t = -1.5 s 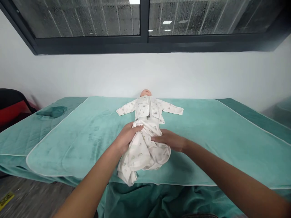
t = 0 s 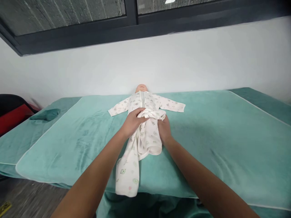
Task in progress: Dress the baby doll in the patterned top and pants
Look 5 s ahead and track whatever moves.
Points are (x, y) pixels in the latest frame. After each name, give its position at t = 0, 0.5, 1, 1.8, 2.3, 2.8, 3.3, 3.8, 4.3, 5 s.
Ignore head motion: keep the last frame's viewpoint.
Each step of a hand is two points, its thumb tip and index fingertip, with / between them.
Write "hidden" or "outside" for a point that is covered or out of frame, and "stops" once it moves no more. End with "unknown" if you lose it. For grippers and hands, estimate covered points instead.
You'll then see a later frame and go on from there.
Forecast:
white patterned baby pants: (143, 138) (138, 137) (138, 135) (136, 139) (133, 140) (139, 136) (142, 139) (141, 152) (139, 144) (131, 141)
left hand: (151, 117)/(150, 111) (137, 115)/(138, 112) (138, 120)/(140, 115) (137, 126)/(138, 123) (130, 116)/(130, 117) (136, 128)/(140, 124) (135, 126)/(137, 126) (131, 150)/(131, 148) (128, 139)/(129, 137) (125, 125)/(124, 125)
right hand: (156, 119)/(155, 113) (149, 113)/(148, 111) (143, 109)/(147, 111) (142, 113)/(143, 113) (134, 135)/(129, 128) (134, 120)/(132, 118) (136, 127)/(135, 128) (140, 135)/(142, 137) (137, 131)/(135, 132) (131, 136)/(127, 130)

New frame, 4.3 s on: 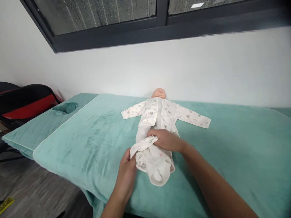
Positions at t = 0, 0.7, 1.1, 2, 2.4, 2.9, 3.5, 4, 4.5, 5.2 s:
white patterned baby pants: (153, 157) (144, 152) (146, 154) (145, 159) (143, 154) (146, 150) (147, 145) (149, 147) (149, 147) (149, 150)
left hand: (142, 151)/(142, 147) (139, 132)/(138, 132) (137, 148)/(139, 150) (137, 166)/(137, 168) (133, 143)/(132, 148) (133, 139)/(131, 145) (135, 137)/(134, 140) (149, 127)/(147, 119) (132, 113)/(132, 115) (138, 138)/(139, 140)
right hand: (152, 142)/(150, 142) (145, 148)/(141, 139) (145, 143)/(142, 138) (146, 154)/(144, 148) (149, 148)/(143, 140) (154, 136)/(153, 134) (151, 134)/(149, 134) (159, 126)/(163, 125) (192, 113)/(193, 118) (163, 143)/(164, 141)

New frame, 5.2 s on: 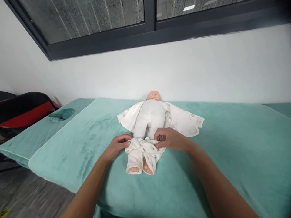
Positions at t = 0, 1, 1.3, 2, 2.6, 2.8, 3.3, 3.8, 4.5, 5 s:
white patterned baby pants: (143, 153) (147, 144) (152, 140) (152, 145) (151, 145) (149, 143) (153, 146) (153, 146) (158, 141) (157, 141)
left hand: (132, 142)/(132, 144) (137, 120)/(135, 122) (141, 110)/(140, 112) (140, 121)/(140, 121) (139, 115)/(138, 115) (139, 115)/(139, 114) (140, 114)/(139, 116) (140, 116)/(139, 118) (141, 104)/(140, 106) (141, 103)/(142, 106)
right hand: (156, 146)/(157, 144) (162, 123)/(159, 117) (165, 110)/(163, 110) (163, 120)/(159, 117) (161, 116)/(159, 111) (162, 117)/(160, 113) (166, 114)/(165, 112) (163, 113)/(163, 112) (164, 105)/(166, 108) (160, 104)/(162, 106)

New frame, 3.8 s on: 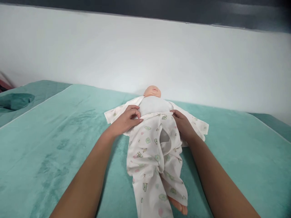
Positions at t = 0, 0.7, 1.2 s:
white patterned baby pants: (155, 159) (158, 148) (157, 148)
left hand: (143, 119)/(139, 121) (140, 101)/(139, 103) (141, 99)/(141, 103)
right hand: (170, 115)/(168, 114) (168, 105)/(170, 109) (164, 103)/(166, 106)

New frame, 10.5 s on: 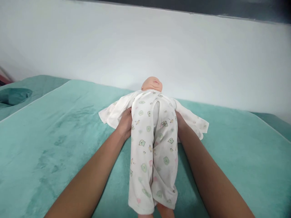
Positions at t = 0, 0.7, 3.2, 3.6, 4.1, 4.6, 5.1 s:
white patterned baby pants: (153, 147) (154, 151) (163, 152) (164, 151) (159, 161) stops
white patterned baby top: (153, 109) (153, 109) (153, 109) (153, 109) (153, 109) (151, 114) (149, 116)
baby doll: (153, 116) (153, 123) (156, 124) stops
left hand: (143, 112)/(143, 109) (134, 128)/(134, 124) (147, 140)/(146, 134) (137, 138)/(139, 137) (114, 131)/(116, 126) (113, 123)/(110, 120) (111, 121)/(111, 122)
right hand: (167, 109)/(162, 111) (175, 127)/(174, 120) unknown

